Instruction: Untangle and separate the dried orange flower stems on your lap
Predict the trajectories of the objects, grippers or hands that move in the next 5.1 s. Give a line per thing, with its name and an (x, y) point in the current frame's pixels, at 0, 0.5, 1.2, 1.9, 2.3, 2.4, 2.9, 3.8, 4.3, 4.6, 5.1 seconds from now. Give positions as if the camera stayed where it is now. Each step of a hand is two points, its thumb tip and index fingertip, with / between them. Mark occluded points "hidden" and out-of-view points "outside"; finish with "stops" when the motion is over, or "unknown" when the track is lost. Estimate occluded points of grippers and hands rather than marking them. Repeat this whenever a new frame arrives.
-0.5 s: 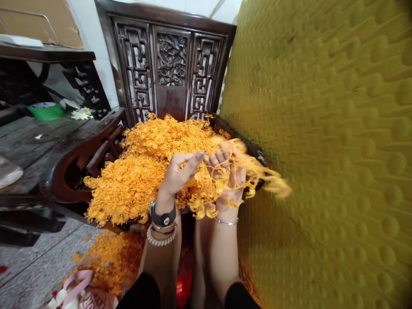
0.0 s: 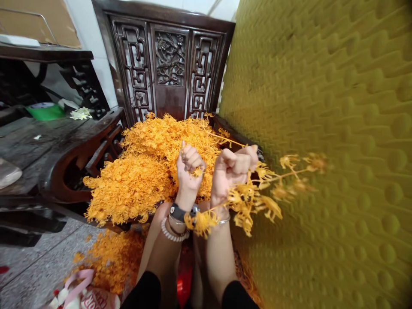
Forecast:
branched orange flower stem: (257, 187) (253, 179) (245, 170) (213, 183) (192, 210) (191, 213) (189, 219) (198, 214) (189, 195) (195, 195) (202, 202)
left hand: (180, 143)/(186, 161) (202, 147)/(208, 139) (185, 140)/(186, 152) (188, 146)/(183, 160) (192, 150)/(185, 163) (185, 149)/(180, 166) (141, 139)/(153, 157) (199, 158)/(199, 174) (173, 142)/(173, 154) (188, 146)/(189, 147) (205, 151)/(205, 162)
right hand: (257, 147)/(245, 166) (255, 138)/(243, 153) (241, 138)/(220, 136) (245, 154)/(236, 143) (187, 176)/(199, 184) (187, 181)/(200, 191) (226, 157)/(220, 173) (216, 155)/(214, 172) (202, 145)/(200, 157) (203, 142)/(200, 148) (214, 146)/(213, 157)

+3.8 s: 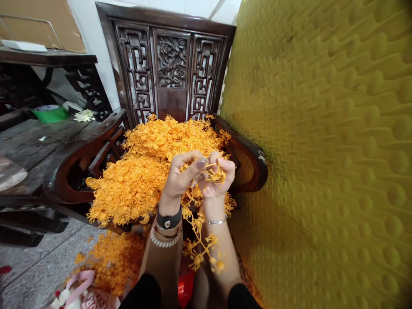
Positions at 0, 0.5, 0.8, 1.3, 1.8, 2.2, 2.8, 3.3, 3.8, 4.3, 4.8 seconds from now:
branched orange flower stem: (200, 215) (190, 195) (196, 196) (204, 202) (199, 190) (201, 191) (213, 211) (215, 199) (222, 197) (237, 203) (258, 223)
left hand: (200, 159)/(200, 175) (174, 143)/(175, 155) (189, 147)/(190, 148) (206, 152)/(206, 162) (195, 141)/(196, 147) (215, 155)/(205, 162) (149, 140)/(165, 158) (128, 160)/(125, 159) (140, 165)/(138, 154) (195, 199)/(193, 195) (203, 218)/(214, 214)
right hand: (217, 156)/(215, 172) (203, 146)/(201, 158) (204, 143)/(201, 149) (215, 147)/(214, 158) (213, 139)/(212, 147) (210, 140)/(210, 149) (246, 141)/(244, 152) (249, 144)/(251, 151) (257, 149)/(261, 158) (295, 173)/(270, 162) (303, 169)/(270, 168)

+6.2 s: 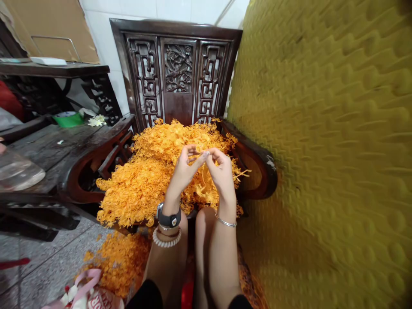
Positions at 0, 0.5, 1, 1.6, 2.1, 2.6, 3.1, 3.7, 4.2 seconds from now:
branched orange flower stem: (206, 170) (195, 172) (189, 179) (192, 178) (190, 173) (213, 175) (197, 173) (191, 172) (190, 172)
left hand: (205, 152)/(201, 148) (189, 153)/(187, 161) (186, 157)/(178, 167) (188, 160)/(192, 165) (187, 156)/(187, 161) (159, 151)/(163, 157) (170, 149)/(172, 147) (166, 146)/(172, 155) (181, 148)/(188, 154)
right hand: (205, 153)/(202, 159) (192, 156)/(193, 158) (184, 154)/(182, 159) (188, 156)/(181, 156) (189, 153)/(189, 154) (225, 151)/(219, 162) (216, 145)/(207, 163) (194, 151)/(195, 153) (193, 151)/(197, 161)

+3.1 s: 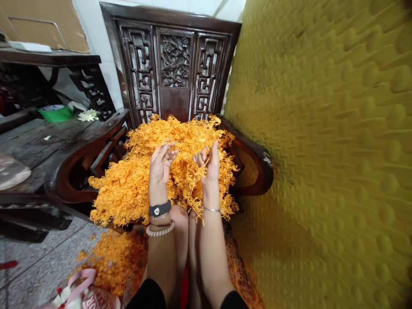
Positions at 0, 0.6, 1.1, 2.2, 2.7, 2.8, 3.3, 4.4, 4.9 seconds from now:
branched orange flower stem: (195, 170) (189, 169) (188, 169) (190, 168) (204, 166) (206, 168) (212, 174) (194, 183) (192, 163)
left hand: (167, 146)/(169, 143) (163, 142)/(169, 151) (179, 144)/(185, 150) (175, 145)/(173, 160) (168, 143)/(175, 154) (165, 142)/(172, 149) (164, 142)/(169, 156) (187, 150)/(182, 163) (180, 146)/(183, 156)
right hand: (215, 141)/(205, 160) (192, 147)/(193, 150) (191, 147)/(195, 158) (204, 144)/(204, 163) (203, 142)/(194, 144) (204, 144)/(200, 139) (213, 155)/(213, 133) (192, 155)/(197, 167) (204, 148)/(206, 166)

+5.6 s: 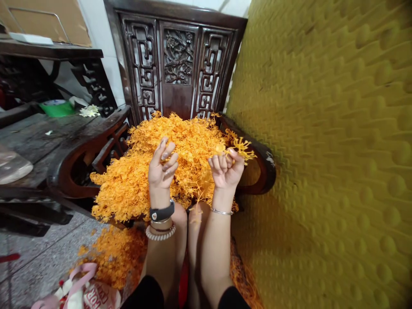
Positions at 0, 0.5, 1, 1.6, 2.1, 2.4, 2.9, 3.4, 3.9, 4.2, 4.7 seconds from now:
branched orange flower stem: (216, 172) (205, 176) (208, 175) (203, 175) (199, 176) (200, 180) (205, 197) (218, 190) (214, 179) (213, 180) (211, 183)
left hand: (165, 142)/(167, 147) (207, 157)/(201, 173) (206, 153)/(209, 158) (202, 149)/(198, 164) (198, 149)/(193, 163) (201, 150)/(194, 164) (187, 150)/(182, 166) (180, 144)/(184, 158) (199, 148)/(201, 156) (190, 148)/(196, 164) (207, 158)/(202, 172)
right hand: (231, 147)/(231, 167) (214, 152)/(223, 166) (215, 153)/(224, 168) (228, 151)/(224, 170) (229, 151)/(221, 171) (235, 153)/(225, 177) (252, 156)/(244, 180) (245, 153)/(236, 171) (227, 149)/(222, 162) (209, 155)/(213, 168) (209, 152)/(220, 164)

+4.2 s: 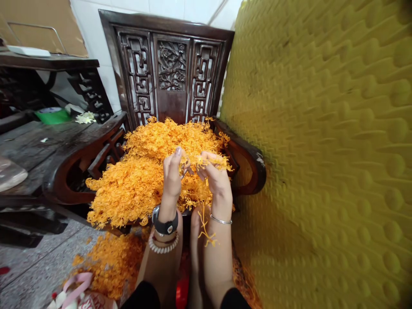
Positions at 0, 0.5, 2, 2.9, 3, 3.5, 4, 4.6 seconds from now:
branched orange flower stem: (203, 180) (202, 183) (201, 194) (211, 192) (211, 192) (191, 166) (185, 184) (184, 185)
left hand: (181, 150)/(188, 166) (197, 160)/(194, 173) (174, 145)/(184, 151) (138, 159)/(137, 159) (141, 159)/(136, 154) (198, 168)/(187, 152) (177, 150)/(179, 149) (173, 145)/(171, 167)
right hand: (199, 157)/(204, 169) (199, 154)/(210, 165) (187, 159)/(177, 154) (203, 150)/(199, 152) (201, 151)/(198, 153) (190, 154)/(187, 141) (179, 165)/(183, 168) (190, 153)/(191, 162)

